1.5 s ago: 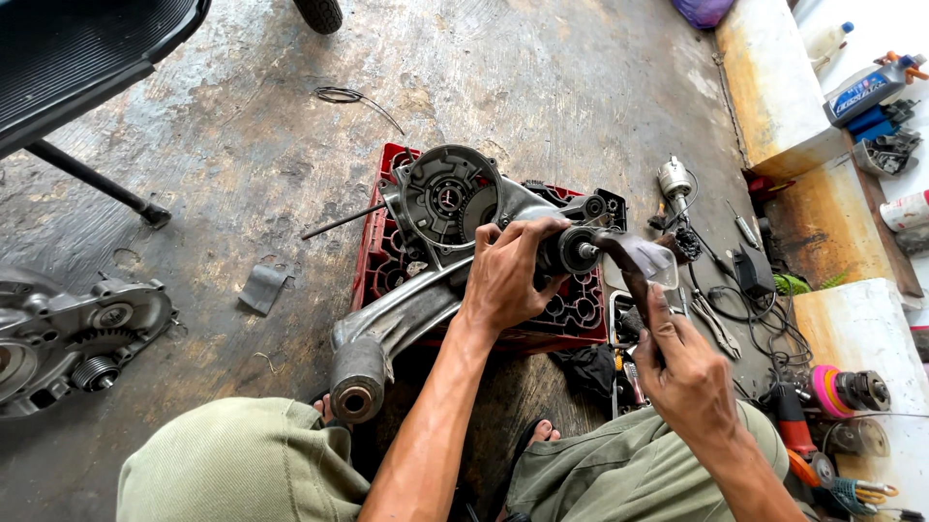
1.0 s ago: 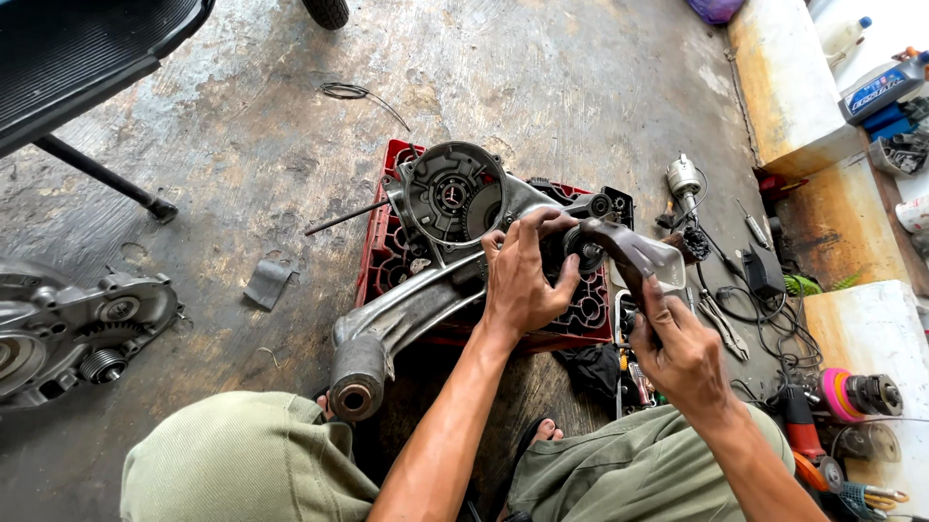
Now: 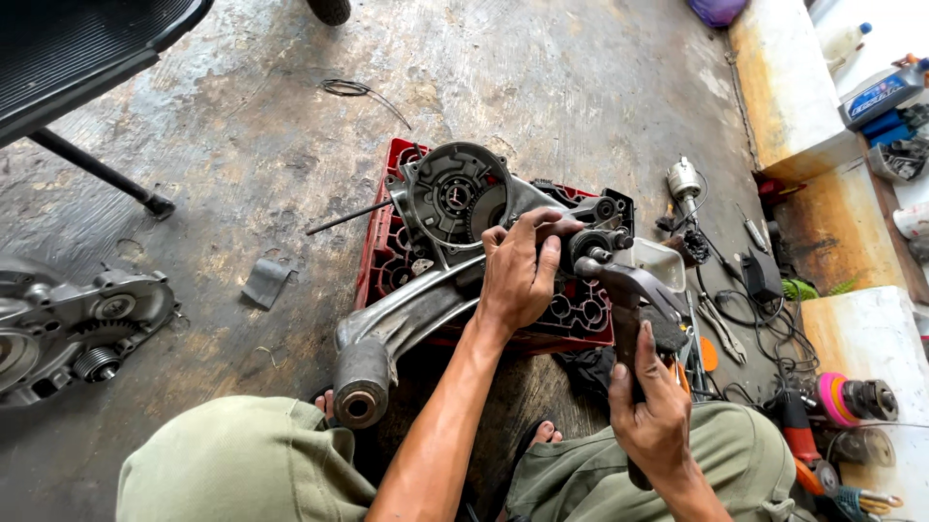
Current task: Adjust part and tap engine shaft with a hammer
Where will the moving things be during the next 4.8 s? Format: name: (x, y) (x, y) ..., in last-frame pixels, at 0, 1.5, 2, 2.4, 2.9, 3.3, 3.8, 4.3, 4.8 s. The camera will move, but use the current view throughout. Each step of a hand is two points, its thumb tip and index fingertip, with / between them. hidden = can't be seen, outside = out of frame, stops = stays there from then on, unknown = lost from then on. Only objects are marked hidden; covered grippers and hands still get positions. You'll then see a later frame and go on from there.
claw hammer: (626, 322) (618, 309) (647, 294) (643, 297) (646, 294) (643, 305) (631, 329) (646, 328) (629, 324)
left hand: (554, 238)/(561, 213) (555, 238)/(563, 214) (568, 251)/(565, 217) (578, 259)/(566, 217) (579, 258)/(568, 215) (568, 248)/(565, 217) (556, 236)/(570, 220) stops
right hand: (618, 366)/(651, 327) (615, 354)/(647, 312) (641, 329)/(670, 297) (644, 335)/(653, 295) (647, 333)/(656, 290) (636, 346)/(670, 312) (627, 374)/(656, 331) (632, 383)/(668, 325) (620, 377)/(653, 320)

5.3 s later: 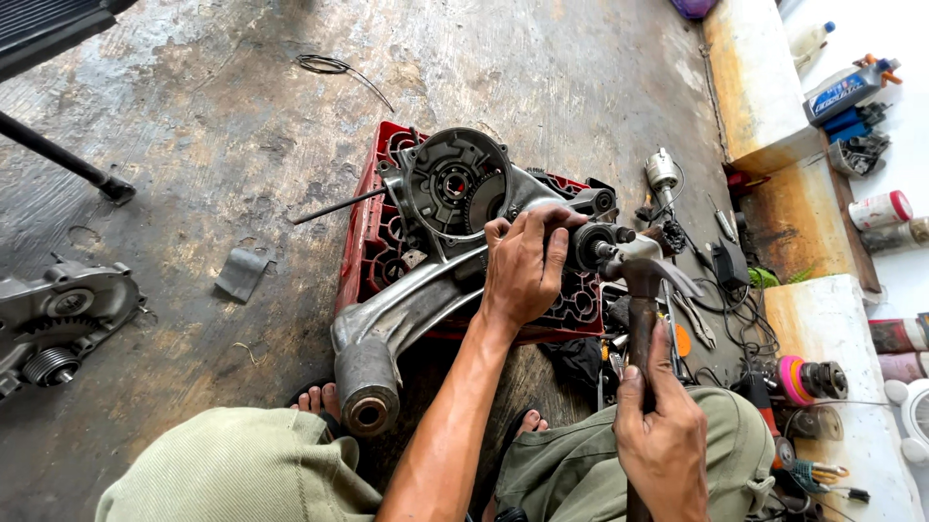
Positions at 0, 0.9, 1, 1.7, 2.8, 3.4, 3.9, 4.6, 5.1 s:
claw hammer: (642, 322) (646, 317) (645, 316) (653, 308) (640, 321) (641, 317) (760, 367) (721, 422) (625, 333)
grey metal engine casing with swingarm: (463, 246) (463, 246) (465, 245) (470, 244) (488, 246) (482, 244) (494, 242) (521, 243) (578, 238)
left hand: (563, 233)/(578, 216) (564, 232)/(580, 215) (564, 232)/(579, 215) (586, 255)/(592, 222) (579, 240)/(597, 225) (575, 236)/(597, 221) (589, 260)/(596, 225) (614, 223)/(597, 217) (623, 219)/(603, 222)
right hand: (627, 373)/(667, 321) (627, 367)/(668, 313) (628, 368)/(670, 313) (629, 357)/(675, 310) (623, 372)/(669, 324) (617, 365)/(668, 322) (740, 410)/(788, 359) (705, 437)/(731, 408) (612, 351)/(629, 329)

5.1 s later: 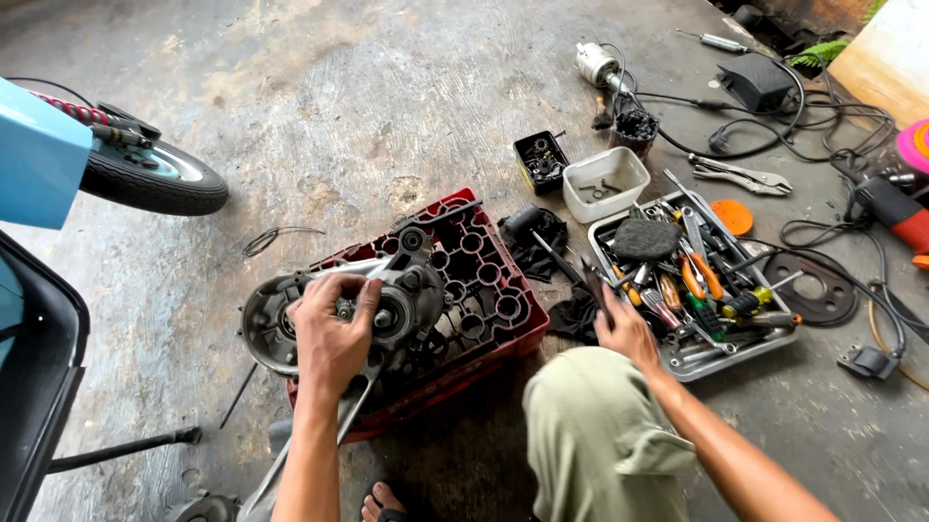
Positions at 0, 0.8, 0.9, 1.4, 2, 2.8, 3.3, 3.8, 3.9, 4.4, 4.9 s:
claw hammer: (597, 290) (449, 245) (448, 246) (464, 275) stops
grey metal engine casing with swingarm: (341, 334) (336, 316) (335, 319) (319, 342) (279, 382) (273, 390) (300, 373) (313, 358) (317, 357) (317, 359) (310, 350)
left hand: (378, 280)/(371, 292) (376, 255)/(379, 271) (373, 255)/(377, 271) (302, 283)/(333, 282) (179, 398)/(204, 389) (180, 448)/(202, 446) (232, 480)/(244, 488) (282, 413)/(287, 411) (283, 406)/(288, 405) (218, 363)/(259, 385) (195, 345)/(256, 370)
right hand: (596, 316)/(599, 283) (460, 273)/(450, 232) (456, 273)/(452, 233) (418, 224)/(419, 209) (378, 270)/(393, 257) (346, 328)/(384, 310) (387, 247)/(413, 230) (401, 248)/(425, 224) (401, 249)/(425, 224) (365, 238)/(402, 241) (375, 240)/(401, 247)

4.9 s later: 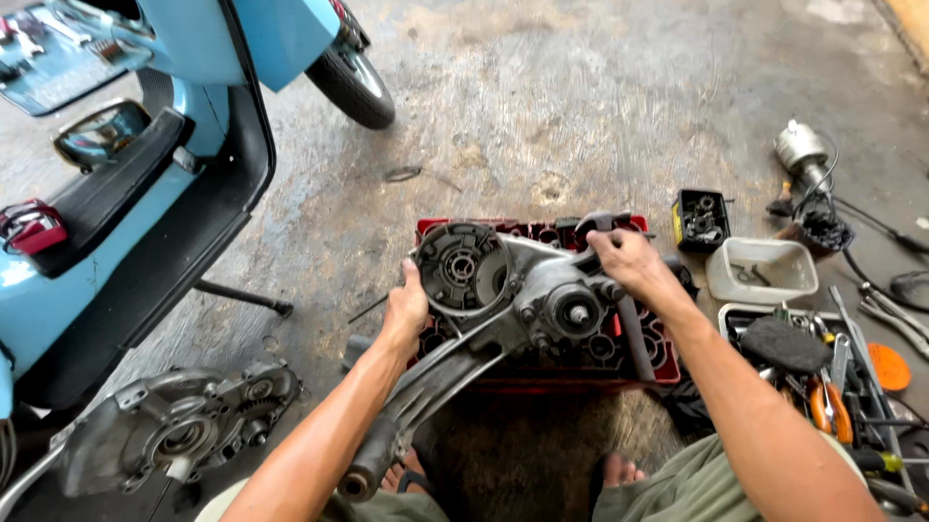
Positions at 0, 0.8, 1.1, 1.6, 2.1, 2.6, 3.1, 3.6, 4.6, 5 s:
grey metal engine casing with swingarm: (496, 312) (504, 319) (502, 315) (493, 308) (480, 309) (478, 307) stops
left hand: (412, 261)/(427, 302) (418, 272)/(432, 303) (421, 271)/(433, 305) (428, 259)/(438, 293) (428, 261)/(434, 294) (426, 261)/(433, 292) (424, 262)/(432, 295) (424, 260)/(428, 299) (420, 256)/(424, 300) (432, 261)/(435, 297)
right hand: (587, 241)/(594, 255) (595, 242)/(603, 258) (594, 241)/(600, 254) (637, 261)/(634, 253) (638, 270)/(632, 265) (624, 294)/(625, 282) (641, 290)/(640, 264) (618, 330)/(636, 278) (605, 335)/(633, 305) (591, 330)/(630, 300)

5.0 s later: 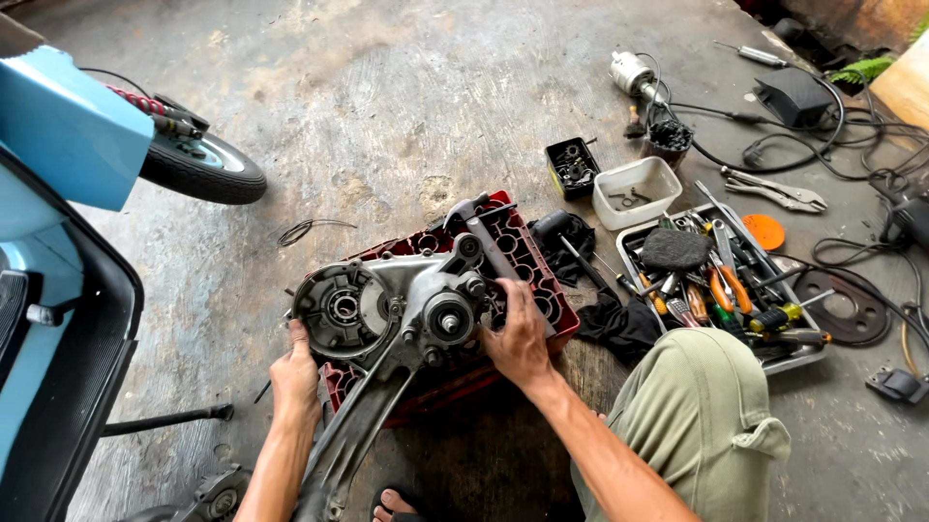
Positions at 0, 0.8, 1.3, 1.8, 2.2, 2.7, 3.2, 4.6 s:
left hand: (298, 320)/(325, 349) (302, 324)/(329, 353) (300, 322)/(322, 349) (351, 332)/(340, 338) (814, 337)/(785, 312) (821, 336)/(798, 321) (838, 295)/(816, 286) (611, 185)/(775, 133)
right hand: (469, 319)/(494, 278) (465, 318)/(491, 264) (469, 329)/(493, 254) (514, 325)/(530, 261) (861, 364)/(840, 356) (860, 350)/(860, 344) (866, 328)/(861, 321) (709, 261)/(709, 134)

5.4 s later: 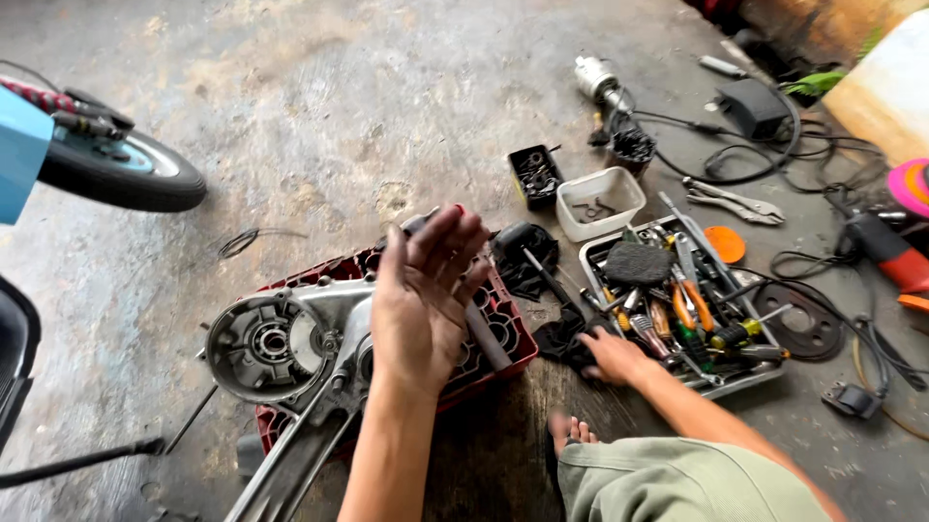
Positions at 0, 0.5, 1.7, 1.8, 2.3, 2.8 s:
black rag: (566, 342) (581, 275) (357, 304) (435, 301) (542, 299) (582, 337)
left hand: (386, 230)/(452, 209) (456, 244)/(473, 224) (315, 435)/(197, 297) (316, 395)/(320, 283) (506, 333)/(567, 342) outside/(516, 333)
right hand: (588, 373)/(577, 337) (613, 267)/(598, 256) (488, 329)/(365, 288) (506, 380)/(404, 305) (536, 387)/(530, 301) (648, 288)/(571, 238)

